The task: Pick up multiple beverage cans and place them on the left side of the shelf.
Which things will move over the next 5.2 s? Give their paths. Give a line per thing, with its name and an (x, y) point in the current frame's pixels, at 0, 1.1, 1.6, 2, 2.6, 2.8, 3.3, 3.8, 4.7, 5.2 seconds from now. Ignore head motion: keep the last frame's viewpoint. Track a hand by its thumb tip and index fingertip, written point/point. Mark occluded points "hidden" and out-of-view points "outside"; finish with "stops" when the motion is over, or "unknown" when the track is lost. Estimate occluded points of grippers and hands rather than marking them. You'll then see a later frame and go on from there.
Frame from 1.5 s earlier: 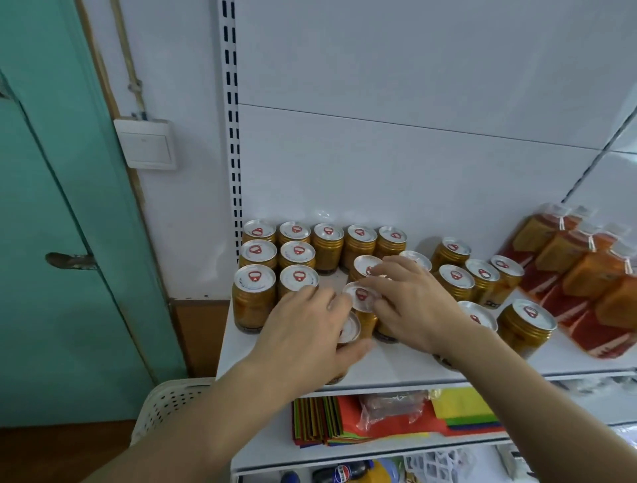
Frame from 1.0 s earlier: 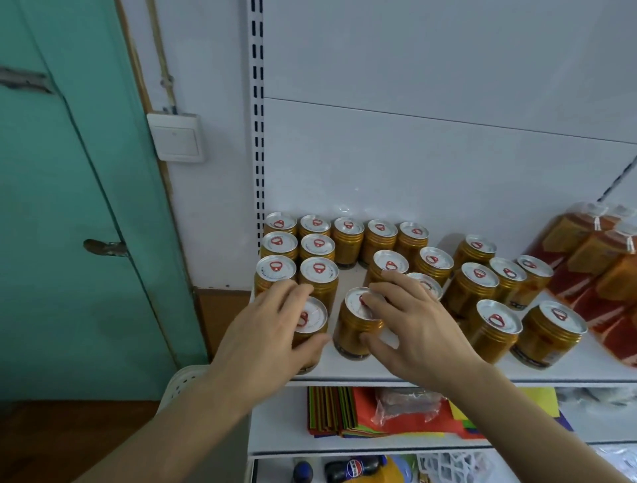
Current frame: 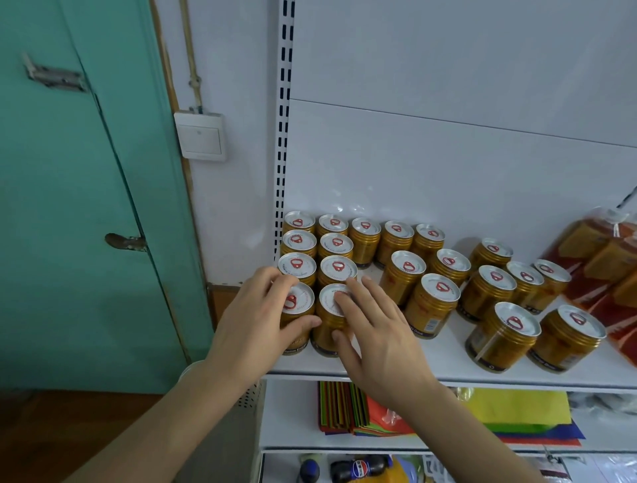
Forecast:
gold beverage can: (402, 276) (400, 279) (368, 269) (368, 264) (370, 253) stops
gold beverage can: (432, 305) (455, 303) (430, 289) (409, 288) (374, 289) (372, 290) (377, 280) stops
gold beverage can: (448, 270) (448, 270) (448, 270) (448, 270) (448, 270) (448, 270) (448, 270) (448, 270) (441, 276) (403, 266)
gold beverage can: (503, 337) (503, 337) (503, 337) (503, 337) (503, 337) (503, 337) (503, 337) (504, 338) (394, 325) (391, 322)
left hand: (318, 320)/(295, 288) (396, 278)/(417, 258) (364, 269)/(380, 252) (370, 264)/(378, 248) (345, 259)/(345, 240) (345, 260)/(347, 242) (466, 283)/(449, 273) (504, 341)/(495, 307) (401, 330)/(367, 305) (396, 330)/(362, 304)
right hand: (341, 332)/(342, 300) (438, 311)/(429, 294) (418, 298)/(411, 285) (404, 296)/(399, 283) (376, 295)/(375, 288) (376, 297)/(375, 285) (485, 295)/(482, 280) (509, 347)/(501, 327) (441, 290)/(440, 265) (410, 284)/(402, 250)

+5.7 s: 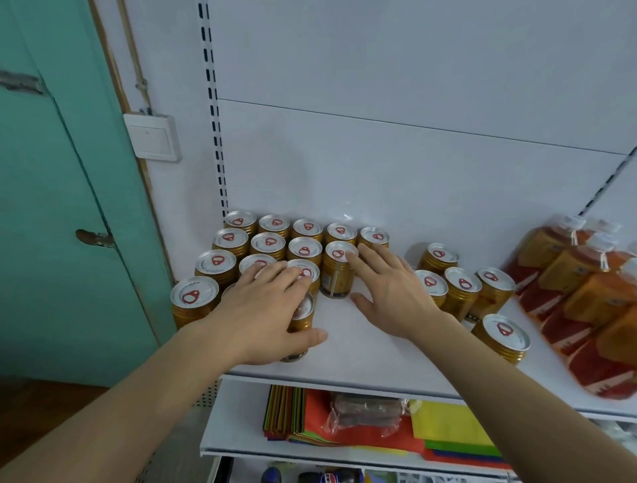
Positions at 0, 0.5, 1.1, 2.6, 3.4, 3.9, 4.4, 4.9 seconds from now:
gold beverage can: (437, 259) (437, 259) (437, 259) (437, 259) (437, 259) (436, 268) (385, 269) (373, 264)
gold beverage can: (429, 290) (429, 290) (381, 309) (341, 283) stops
gold beverage can: (459, 292) (459, 292) (459, 292) (459, 292) (460, 296) (431, 303) (389, 305) (380, 302)
gold beverage can: (500, 341) (500, 341) (461, 347) (334, 327) (340, 328) stops
left hand: (327, 329)/(314, 270) (430, 311)/(423, 267) (393, 312)/(391, 281) (333, 286)/(337, 273) (463, 303)/(460, 262) (444, 308)/(427, 293) (400, 309)/(388, 289) (390, 304)/(381, 281)
right hand: (350, 293)/(349, 248) (460, 314)/(461, 288) (461, 359)/(457, 335) (337, 345)/(341, 313) (485, 296)/(476, 273) (447, 270)/(432, 250) (396, 279)/(391, 271) (380, 271)/(373, 265)

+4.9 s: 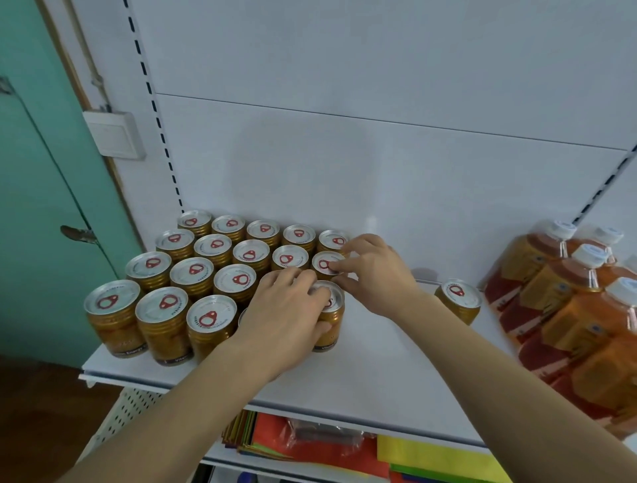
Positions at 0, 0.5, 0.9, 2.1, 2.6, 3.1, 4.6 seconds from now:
gold beverage can: (324, 315) (325, 311) (324, 311) (327, 298) stops
gold beverage can: (457, 303) (457, 303) (442, 315) (305, 352) (310, 352) stops
left hand: (333, 318)/(329, 291) (333, 316)/(332, 287) (332, 316)/(324, 277) (299, 358)/(302, 284) (330, 325)/(332, 284) (351, 311)/(342, 266) (351, 304)/(340, 263)
right hand: (335, 279)/(331, 272) (419, 299)/(425, 275) (444, 325)/(449, 297) (308, 365)/(321, 325) (330, 369)/(343, 320) (341, 325)/(352, 287) (334, 318)/(348, 275)

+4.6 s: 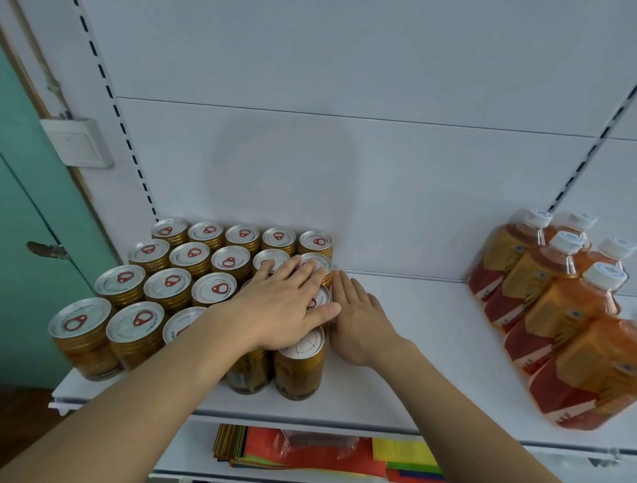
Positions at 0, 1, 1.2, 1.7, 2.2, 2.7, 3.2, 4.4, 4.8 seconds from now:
left hand: (336, 306)/(324, 264) (331, 303)/(328, 268) (332, 305)/(327, 268) (245, 361)/(250, 280) (208, 374)/(225, 279) (184, 373)/(200, 267) (141, 356)/(167, 263) (83, 261)/(138, 245) (101, 265)/(144, 247)
right hand: (321, 320)/(333, 275) (330, 358)/(333, 316) (327, 360)/(332, 318) (263, 377)/(282, 305) (229, 364)/(271, 287) (192, 356)/(241, 278) (150, 360)/(193, 278) (58, 329)/(130, 268) (64, 332)/(135, 273)

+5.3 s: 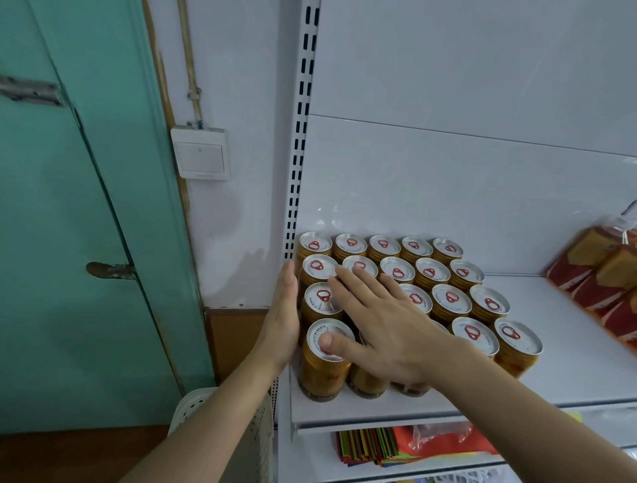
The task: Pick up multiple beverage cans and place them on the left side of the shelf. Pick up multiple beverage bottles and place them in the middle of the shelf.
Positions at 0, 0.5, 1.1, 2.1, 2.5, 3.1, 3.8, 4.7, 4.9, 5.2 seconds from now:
left hand: (295, 268)/(304, 254) (308, 255)/(315, 252) (326, 255)/(303, 226) outside outside outside outside outside outside outside
right hand: (323, 333)/(328, 277) (320, 338)/(326, 281) (350, 327)/(358, 267) outside outside outside outside outside outside outside

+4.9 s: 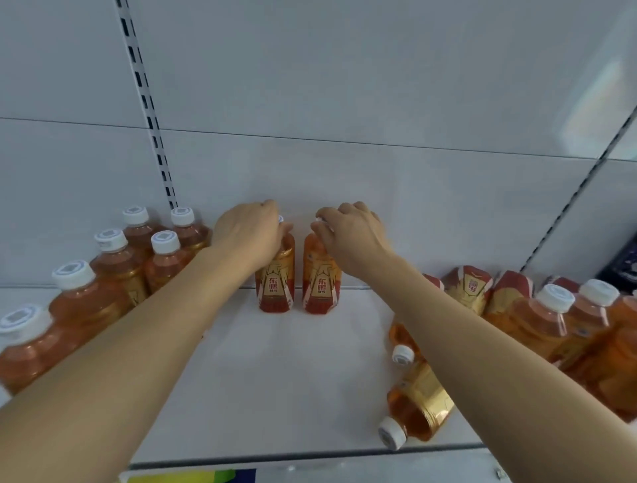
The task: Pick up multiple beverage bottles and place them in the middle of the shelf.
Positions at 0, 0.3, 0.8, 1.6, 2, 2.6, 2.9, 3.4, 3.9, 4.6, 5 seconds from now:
amber tea bottle with white cap: (276, 270) (276, 269) (276, 252) stops
amber tea bottle with white cap: (420, 401) (420, 401) (420, 401) (335, 370) (286, 336) (284, 310) (286, 295) stops
amber tea bottle with white cap: (410, 330) (410, 330) (410, 330) (413, 320) (409, 311) (350, 309) stops
amber tea bottle with white cap: (466, 292) (466, 292) (466, 292) (466, 292) (466, 292) (466, 292) (467, 295) (469, 302) (459, 282) (414, 267) (432, 257)
amber tea bottle with white cap: (532, 327) (532, 327) (532, 327) (532, 327) (532, 327) (532, 327) (532, 327) (532, 327) (532, 327) (518, 339) (472, 322)
left hand: (290, 220)/(269, 223) (295, 227)/(274, 218) (434, 401)/(405, 349) (335, 318)/(335, 299) (296, 281)/(299, 264) (301, 266)/(301, 235) (407, 291)/(412, 262) (462, 334)/(449, 297) (437, 276)/(429, 277) (440, 225)/(432, 210) (497, 325)/(467, 286)
right hand: (322, 223)/(322, 223) (325, 232)/(328, 218) (413, 306)/(407, 279) (430, 351)/(396, 332) (394, 343)/(385, 318) (362, 266)/(368, 254) (417, 283)/(424, 249) (538, 242)/(531, 207) (536, 232)/(520, 203) (515, 299)/(504, 288) (483, 262)/(467, 244)

